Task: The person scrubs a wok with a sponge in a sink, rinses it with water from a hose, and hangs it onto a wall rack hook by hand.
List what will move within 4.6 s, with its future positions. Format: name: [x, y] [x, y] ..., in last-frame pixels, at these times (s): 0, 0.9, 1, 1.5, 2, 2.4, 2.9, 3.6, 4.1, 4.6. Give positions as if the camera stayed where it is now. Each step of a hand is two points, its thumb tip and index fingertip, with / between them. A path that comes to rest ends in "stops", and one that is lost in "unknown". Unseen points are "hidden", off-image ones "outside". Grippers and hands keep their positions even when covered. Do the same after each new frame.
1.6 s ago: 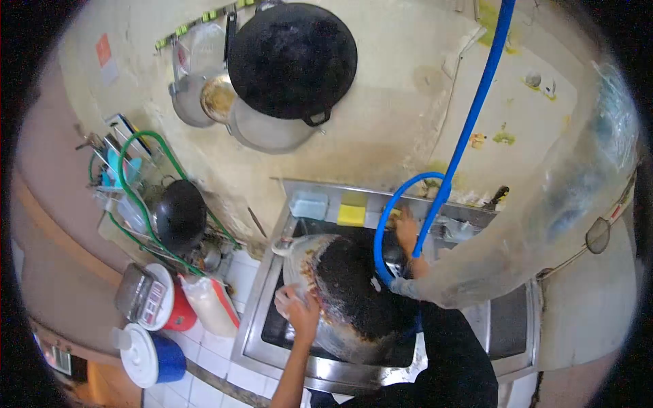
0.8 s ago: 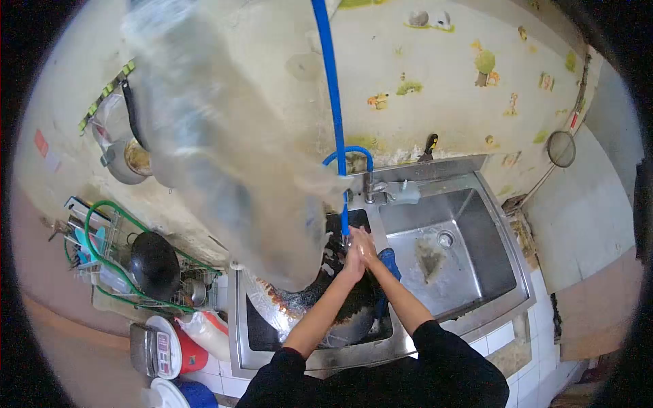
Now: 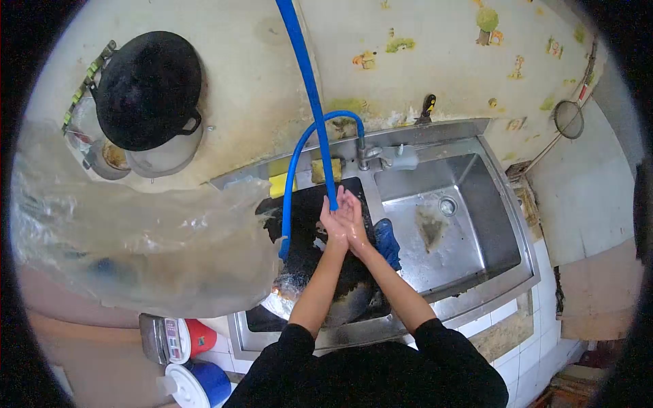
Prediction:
large steel wok with burnt bottom: [311, 273] [311, 273] [311, 273] [311, 273] [237, 329] [227, 324] [224, 313] [276, 266] [245, 276] [235, 287]
blue water hose: [319, 122] [319, 122] [319, 122] [293, 144] [232, 236] [229, 246] [224, 224] [207, 190] [192, 204] [199, 205]
left hand: [330, 199]/[342, 194] [334, 206]/[337, 210] [320, 207]/[337, 207] [335, 241]/[333, 234] [264, 272]/[257, 260] [253, 277]/[240, 263] [253, 262]/[237, 252] [232, 229]/[235, 230] [216, 239]/[220, 239] [211, 240]/[214, 242]
right hand: [340, 211]/[342, 197] [325, 205]/[332, 212] [320, 203]/[324, 212] [308, 228]/[309, 220] [238, 258]/[243, 255] [242, 257]/[249, 256] [230, 236]/[236, 235] [207, 212]/[210, 210] [195, 225]/[198, 224] [200, 225]/[206, 224]

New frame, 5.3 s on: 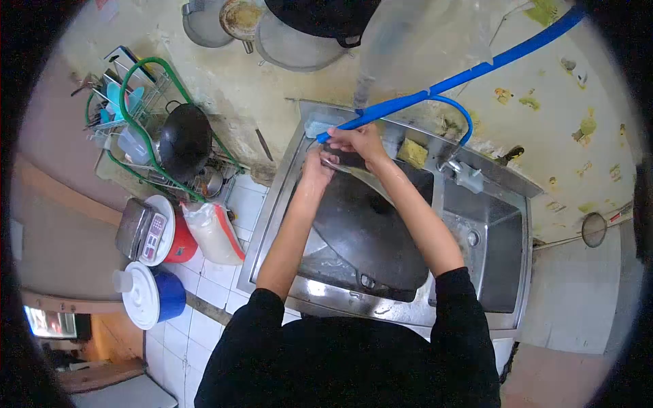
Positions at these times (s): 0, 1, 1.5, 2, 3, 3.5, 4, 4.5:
large steel wok with burnt bottom: [362, 224] [361, 227] [351, 234] [370, 241] [375, 250] [357, 245] [357, 245] [337, 237]
blue water hose: [393, 106] [366, 152] [381, 140] [458, 173] [481, 210] [460, 180] [479, 206] [462, 181]
left hand: [319, 140]/[321, 147] [296, 188]/[290, 200] [279, 211]/[273, 221] [273, 213]/[269, 224] [272, 209]/[269, 219] [269, 204]/[279, 202] [266, 202]/[275, 198] [261, 184]/[270, 182]
right hand: [333, 133]/[335, 134] [350, 158]/[352, 157] [351, 157]/[353, 160] [422, 229]/[424, 230] [446, 267]/[450, 272] [417, 245]/[420, 250] [446, 262]/[448, 268] [426, 243]/[429, 249]

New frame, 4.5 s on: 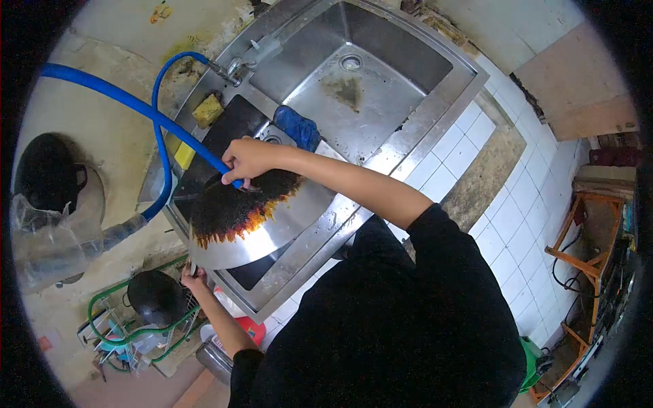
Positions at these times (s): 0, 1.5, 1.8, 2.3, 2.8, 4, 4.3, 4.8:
large steel wok with burnt bottom: [257, 216] [242, 208] [231, 202] [217, 213] [209, 221] [214, 205] [212, 210] [214, 217]
blue water hose: [171, 126] [166, 122] [173, 122] [147, 149] [162, 184] [178, 100] stops
worn yellow sponge: [207, 110] [207, 110] [207, 110] [207, 110] hidden [202, 116] [206, 128] [283, 202]
left hand: [186, 265]/[187, 257] [250, 239]/[234, 234] [228, 226]/[214, 218] [223, 224]/[209, 214] [209, 247]/[206, 242] [201, 254]/[205, 252] [205, 258]/[209, 256] [193, 244]/[199, 238]
right hand: [226, 184]/[241, 177] [226, 173]/[238, 171] [231, 166]/[243, 165] [211, 175]/[221, 174] [205, 186]/[217, 183] [207, 120]/[193, 107] [209, 128]/[201, 117] [286, 211]/[271, 198]

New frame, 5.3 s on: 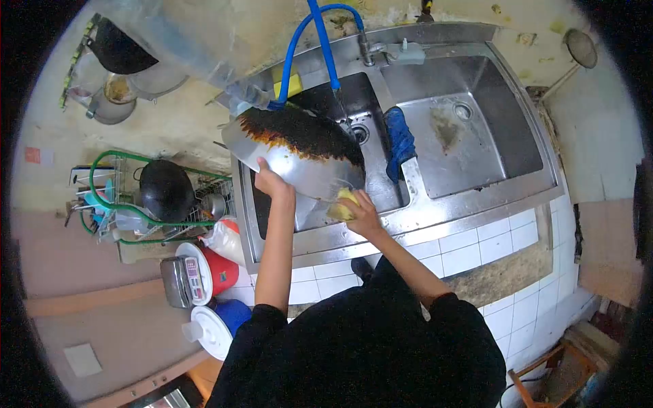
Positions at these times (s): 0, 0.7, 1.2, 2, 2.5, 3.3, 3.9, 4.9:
large steel wok with burnt bottom: [298, 151] [300, 150] [304, 146] [308, 149] [310, 153] [312, 156] [319, 155] [331, 148]
worn yellow sponge: [343, 206] [337, 207] [308, 199] [305, 199] [302, 188] [349, 181] [329, 196] [375, 184]
left hand: [260, 158]/[266, 154] [259, 156]/[268, 150] [261, 154]/[269, 147] [264, 151]/[276, 141] [260, 154]/[275, 145] [260, 158]/[273, 150] [266, 150]/[280, 142] [288, 136]/[295, 131]
right hand: [343, 218]/[338, 200] [336, 214]/[336, 199] [313, 212]/[314, 194] [314, 210]/[314, 193] [313, 195]/[316, 181] [346, 188]/[363, 185] [335, 195]/[350, 191] [374, 183]/[382, 184]

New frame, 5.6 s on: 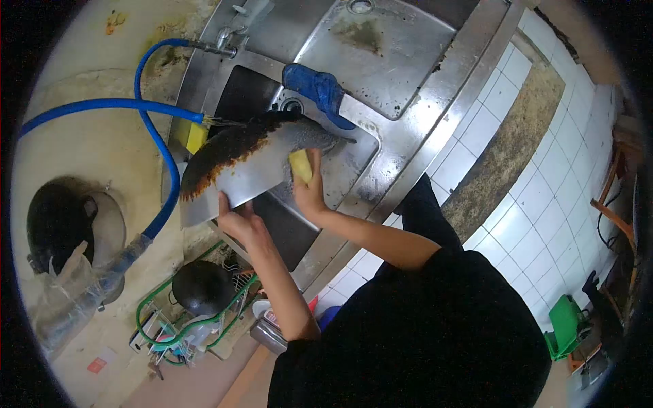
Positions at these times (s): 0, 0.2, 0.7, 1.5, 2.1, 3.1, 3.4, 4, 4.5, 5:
large steel wok with burnt bottom: [253, 163] [249, 165] [250, 164] [250, 165] [248, 166] [240, 176] [238, 175] [230, 180] [226, 183] [220, 182]
worn yellow sponge: [300, 166] [331, 141] [314, 150] [320, 151] [276, 175] [280, 171] [273, 170] [258, 189] [252, 116] [203, 89]
left hand: [219, 195]/[222, 187] [221, 194]/[224, 187] [223, 191]/[225, 186] [224, 195]/[227, 187] [229, 196]/[230, 189] [227, 209]/[227, 204] [227, 209]/[229, 204] [219, 216]/[225, 208] [219, 230]/[227, 221] [226, 232]/[232, 230]
right hand: [295, 171]/[307, 148] [319, 153]/[336, 136] [308, 167]/[334, 142] [316, 166]/[337, 145] [271, 175]/[286, 160] [284, 176]/[273, 155] [276, 169]/[269, 154] [264, 190]/[251, 175] [254, 123]/[246, 107] [217, 94]/[192, 91]

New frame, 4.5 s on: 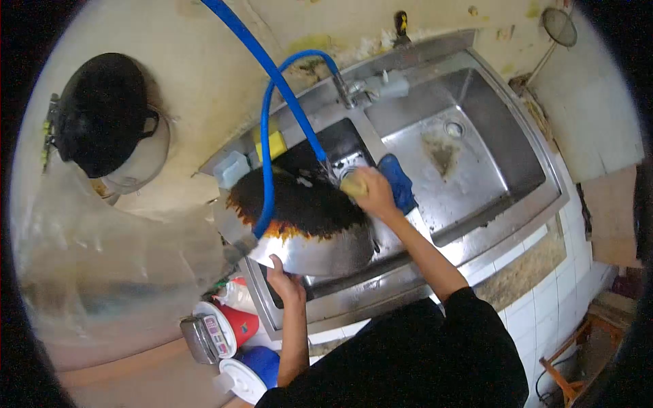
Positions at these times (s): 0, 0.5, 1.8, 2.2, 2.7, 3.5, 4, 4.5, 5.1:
large steel wok with burnt bottom: [298, 219] [288, 212] [286, 255] [280, 251] [285, 242] [273, 255] [266, 246] [282, 236] [280, 243]
blue water hose: [280, 82] [280, 82] [220, 207] [241, 225] [263, 160] [207, 164] [203, 236] [183, 193] [184, 196]
worn yellow sponge: [353, 184] [313, 117] [322, 115] stops
left hand: [270, 253]/[276, 248] [270, 256]/[274, 257] [261, 257]/[259, 254] [254, 258]/[264, 249] [253, 257]/[265, 248] [252, 262]/[253, 256] [234, 243]/[237, 236] [205, 208]/[215, 202] [203, 207]/[213, 207]
right hand: [352, 191]/[355, 174] [321, 130]/[303, 110] [243, 240]/[249, 235] [278, 259]/[286, 252] [314, 220]/[330, 215] [213, 222]/[219, 225] [219, 228]/[218, 239] [190, 220]/[196, 231] [195, 210]/[202, 221]

